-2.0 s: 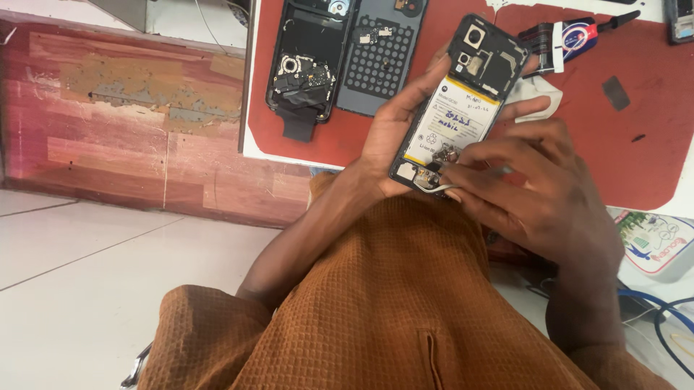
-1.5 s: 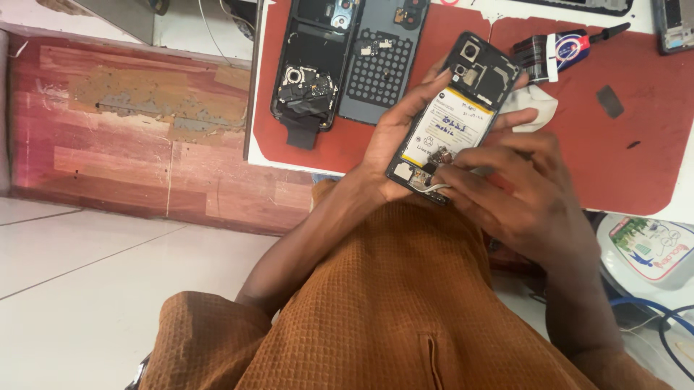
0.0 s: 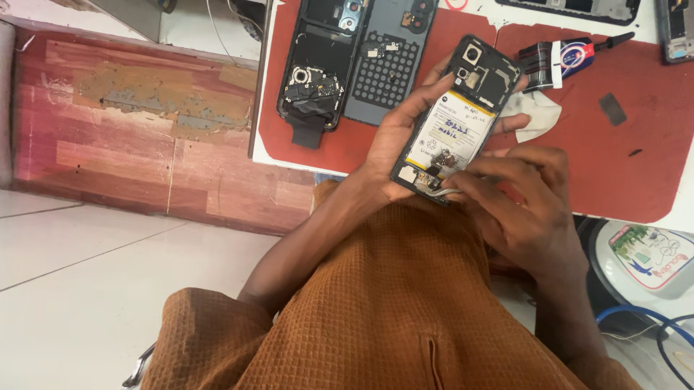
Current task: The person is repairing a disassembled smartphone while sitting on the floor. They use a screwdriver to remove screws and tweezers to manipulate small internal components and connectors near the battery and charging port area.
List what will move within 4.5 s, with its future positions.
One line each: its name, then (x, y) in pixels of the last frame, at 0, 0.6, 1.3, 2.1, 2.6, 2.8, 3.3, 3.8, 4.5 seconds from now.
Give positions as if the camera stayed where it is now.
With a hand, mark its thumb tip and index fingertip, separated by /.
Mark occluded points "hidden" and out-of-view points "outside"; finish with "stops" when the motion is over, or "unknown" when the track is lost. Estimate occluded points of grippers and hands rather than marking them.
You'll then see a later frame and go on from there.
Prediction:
opened smartphone with white battery: (457, 121) (464, 119) (460, 117) (465, 114) (466, 116) (463, 114) (484, 156) (483, 158) (486, 162)
curved metal tweezers: (455, 191) (500, 195) (492, 183) (487, 198) (473, 216) (511, 230) (551, 282) (572, 276) (572, 282)
small black and silver speaker module: (408, 174) (416, 178) (413, 172) (405, 175) (428, 181) (453, 183) (510, 197) (509, 201) (508, 208)
left hand: (443, 76)/(472, 48) (456, 84)/(478, 50) (445, 83)/(464, 45) (449, 85)/(467, 47) (453, 84)/(469, 43) (451, 83)/(464, 30) (494, 194)/(510, 180) (478, 211)/(506, 189) (484, 209)/(507, 199)
right hand: (456, 195)/(455, 178) (458, 178)/(450, 174) (468, 186)/(457, 184) (418, 205)/(458, 170) (427, 189)/(440, 167) (466, 191)/(489, 167) (519, 224)/(582, 226) (544, 197)/(568, 207) (533, 209)/(547, 208)

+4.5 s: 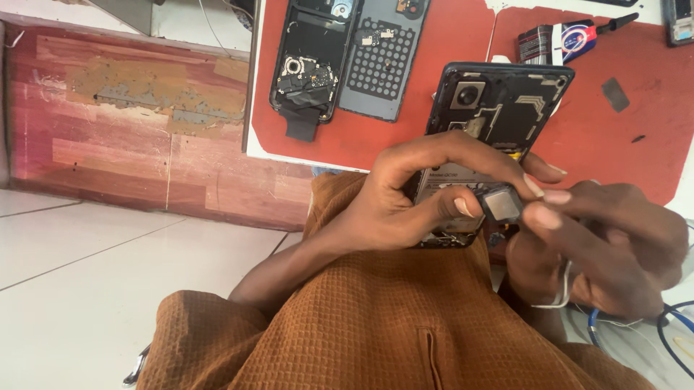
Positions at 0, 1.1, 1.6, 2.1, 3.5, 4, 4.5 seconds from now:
opened smartphone with white battery: (477, 158) (455, 150) (438, 133) (428, 124) (413, 105) (417, 109) (411, 102)
curved metal tweezers: (566, 277) (559, 248) (563, 226) (585, 211) (504, 204) (480, 180) (485, 187)
small black and silver speaker module: (501, 204) (493, 179) (496, 168) (494, 174) (411, 199) (411, 201) (408, 193)
left hand: (475, 206)/(499, 195) (479, 186)/(483, 170) (478, 181)/(461, 175) (413, 103)/(433, 65) (349, 79)/(363, 30) (354, 80)/(363, 16) (333, 79)/(352, 21)
right hand: (526, 205)/(541, 203) (502, 181)/(531, 180) (513, 170)/(515, 166) (515, 181)/(514, 170) (428, 201)/(428, 196) (423, 203)/(426, 198) (417, 197)/(425, 179)

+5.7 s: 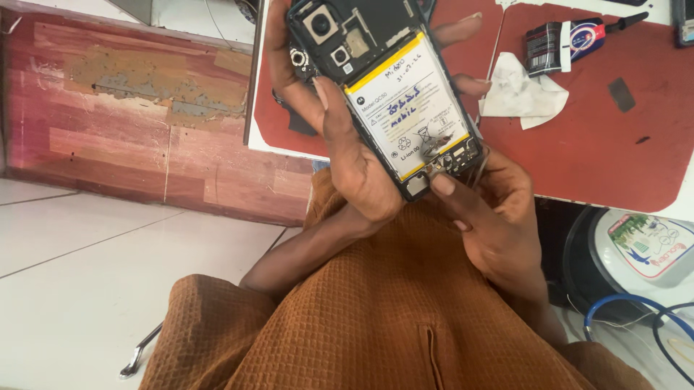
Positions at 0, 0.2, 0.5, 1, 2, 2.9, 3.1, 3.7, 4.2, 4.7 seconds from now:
opened smartphone with white battery: (391, 87) (387, 90) (390, 92) (383, 82) (449, 48) (439, 56) (438, 54) stops
curved metal tweezers: (480, 169) (477, 169) (477, 170) (476, 161) (536, 150) (528, 149) (528, 149) (524, 159) (519, 163) (514, 163)
small black and silver speaker module: (416, 185) (413, 187) (415, 188) (413, 177) (463, 154) (461, 156) (459, 153) (443, 154) (438, 155) (435, 153)
left hand: (317, 90)/(290, 15) (312, 94)/(276, 23) (319, 94)/(314, 15) (311, 89)/(283, 44) (458, 149)/(349, 20) (453, 149)/(322, 33) (454, 146)/(331, 21) (459, 138)/(330, 18) (452, 140)/(330, 18) (450, 142)/(337, 15)
right hand: (442, 180)/(442, 167) (438, 181)/(440, 165) (429, 183)/(432, 160) (434, 174)/(435, 154) (501, 144)/(493, 152) (490, 143)/(484, 144) (488, 142)/(479, 150) (483, 151)/(479, 141) (479, 153)/(476, 141) (476, 153)/(470, 151)

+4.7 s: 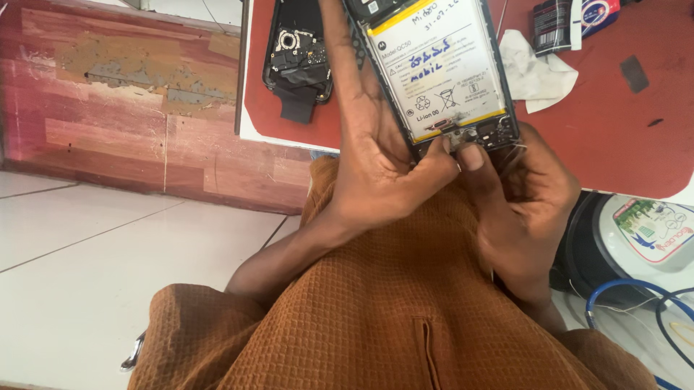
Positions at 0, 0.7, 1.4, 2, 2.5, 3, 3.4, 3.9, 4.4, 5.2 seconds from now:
opened smartphone with white battery: (426, 41) (430, 38) (429, 37) (430, 37) (522, 13) (580, 10) (587, 16) (586, 28) (595, 18) (513, 17)
curved metal tweezers: (510, 160) (515, 157) (509, 158) (513, 155) (548, 165) (560, 182) (559, 193) (560, 210) (571, 204) (573, 144)
small black and silver speaker module: (426, 151) (431, 145) (428, 145) (428, 142) hidden hidden hidden hidden (504, 137) (465, 135)
left hand: (441, 139)/(319, 4) (439, 137)/(328, 7) (452, 135)/outside (439, 132)/outside (481, 147)/(465, 110) (476, 153)/(502, 125) (485, 150)/(515, 116) (482, 173)/(503, 135) (496, 157)/(495, 88) (475, 150)/(446, 49)
right hand: (469, 150)/(463, 147) (476, 145)/(471, 150) (469, 146)/(464, 144) (475, 144)/(469, 147) (516, 138)/(508, 136) (531, 142)/(520, 137) (530, 149)/(521, 133) (529, 163)/(515, 144) (549, 165)/(528, 159) (547, 151)/(568, 136)

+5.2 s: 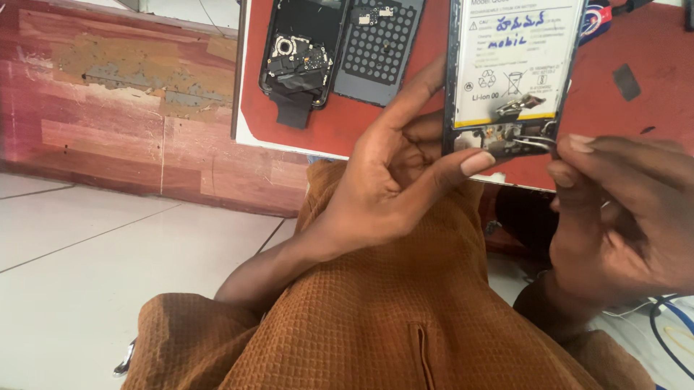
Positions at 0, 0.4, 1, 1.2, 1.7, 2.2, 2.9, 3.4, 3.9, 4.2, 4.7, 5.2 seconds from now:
opened smartphone with white battery: (517, 24) (519, 32) (526, 41) (528, 42) (532, 51) (530, 52) (501, 65) (502, 70) (498, 69) (503, 71) (500, 70) (494, 56)
curved metal tweezers: (575, 152) (572, 169) (578, 170) (579, 170) (580, 170) (584, 175) (558, 179) (553, 180) (552, 179) (551, 175) (551, 168) (544, 146)
small black and silver speaker module: (467, 141) (467, 152) (470, 162) (471, 162) (471, 165) (463, 164) (433, 164) (435, 168) (434, 167) (436, 167) (438, 165) (435, 151)
left hand: (477, 156)/(450, 55) (474, 171)/(456, 57) (475, 179)/(457, 64) (478, 179)/(463, 64) (480, 181)/(464, 68) (477, 176)/(457, 73) (455, 171)/(442, 71) (458, 177)/(447, 73) (453, 182)/(438, 75) (460, 177)/(442, 82) (461, 173)/(446, 80) (457, 159)/(444, 68)
right hand: (549, 158)/(570, 144) (530, 167)/(545, 146) (532, 166)/(538, 149) (532, 165)/(538, 147) (535, 168)/(537, 150) (525, 176)/(531, 156) (495, 183)/(504, 163) (492, 185)/(500, 165) (491, 179)/(496, 166) (504, 173)/(500, 158) (498, 171)/(502, 152) (487, 155)/(502, 136)

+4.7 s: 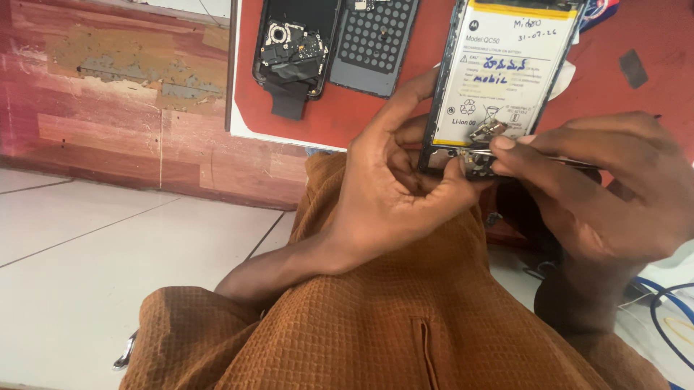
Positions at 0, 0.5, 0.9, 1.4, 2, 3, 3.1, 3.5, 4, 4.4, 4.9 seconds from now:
opened smartphone with white battery: (503, 60) (497, 45) (476, 30) (477, 36) (473, 33) (475, 35) (476, 36) (489, 35) stops
curved metal tweezers: (555, 161) (548, 139) (531, 113) (530, 117) (529, 120) (528, 122) (530, 123) (547, 122) (542, 128) stops
small black and silver speaker module: (439, 159) (436, 144) (428, 120) (427, 124) (423, 122) (421, 124) (422, 124) (431, 128) stops
left hand: (462, 167)/(446, 71) (458, 153)/(445, 59) (449, 127)/(441, 42) (448, 132)/(438, 39) (445, 127)/(433, 38) (444, 127)/(427, 37) (442, 128)/(425, 37) (452, 135)/(440, 42) (452, 136)/(437, 45) stops
right hand: (501, 165)/(505, 145) (489, 148)/(504, 129) (478, 117)/(487, 101) (469, 125)/(482, 107) (469, 125)/(481, 110) (473, 128)/(477, 115) (472, 127)/(479, 115) (484, 131)/(496, 117) (476, 138)/(493, 123) stops

